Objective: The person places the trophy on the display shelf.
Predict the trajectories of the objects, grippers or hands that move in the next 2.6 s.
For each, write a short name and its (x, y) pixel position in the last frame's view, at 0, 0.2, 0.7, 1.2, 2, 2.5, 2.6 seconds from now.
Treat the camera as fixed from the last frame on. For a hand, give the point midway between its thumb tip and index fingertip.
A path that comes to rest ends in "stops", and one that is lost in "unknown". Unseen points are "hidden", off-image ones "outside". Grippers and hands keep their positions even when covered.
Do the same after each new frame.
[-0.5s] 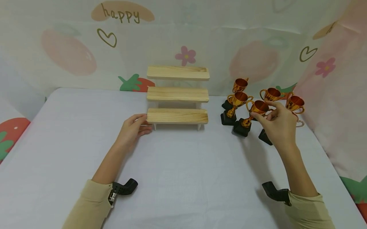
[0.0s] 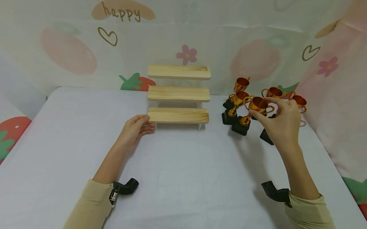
gold trophy with black base: (251, 114) (249, 113) (242, 109) (231, 97) (212, 73) (196, 61) (193, 58)
right hand: (250, 105) (248, 104) (241, 98) (231, 86) (212, 60) (195, 48) (191, 46)

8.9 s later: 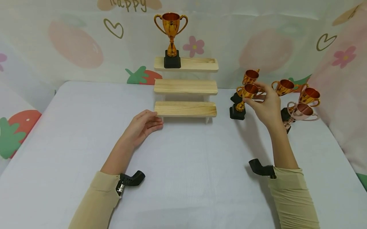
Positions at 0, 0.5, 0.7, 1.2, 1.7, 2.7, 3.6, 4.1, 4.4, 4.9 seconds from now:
gold trophy with black base: (244, 101) (244, 99) (244, 98) (242, 96) (243, 94) (237, 83) (227, 59) (221, 50) (217, 46) (211, 39)
right hand: (243, 92) (242, 90) (242, 89) (241, 87) (243, 85) (238, 72) (227, 48) (221, 38) (217, 34) (210, 28)

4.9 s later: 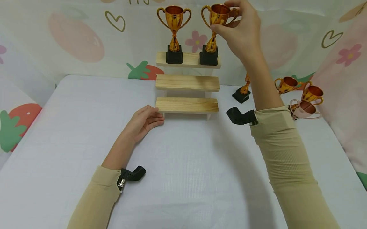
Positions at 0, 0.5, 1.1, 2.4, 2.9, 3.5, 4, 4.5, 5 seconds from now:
gold trophy with black base: (214, 34) (209, 34) stops
right hand: (214, 22) (209, 23) (207, 25) (237, 39) (248, 52) (252, 65) (248, 72) stops

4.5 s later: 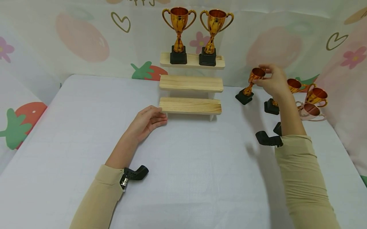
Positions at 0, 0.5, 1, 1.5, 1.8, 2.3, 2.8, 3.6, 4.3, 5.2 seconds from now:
gold trophy with black base: (252, 85) (251, 83) (251, 81) (250, 78) (249, 77) (246, 72) (236, 68) (208, 64) (192, 61) (180, 62)
right hand: (249, 75) (249, 74) (249, 72) (248, 67) (248, 64) (245, 59) (235, 55) (207, 51) (191, 48) (178, 51)

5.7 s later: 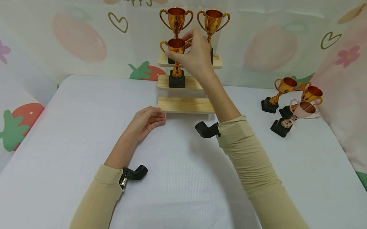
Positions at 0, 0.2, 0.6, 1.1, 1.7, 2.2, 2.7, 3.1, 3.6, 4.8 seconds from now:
right hand: (175, 51) (175, 51) (180, 52) (194, 59) (215, 73) (232, 80) (254, 86) (269, 89) (288, 92) (297, 99)

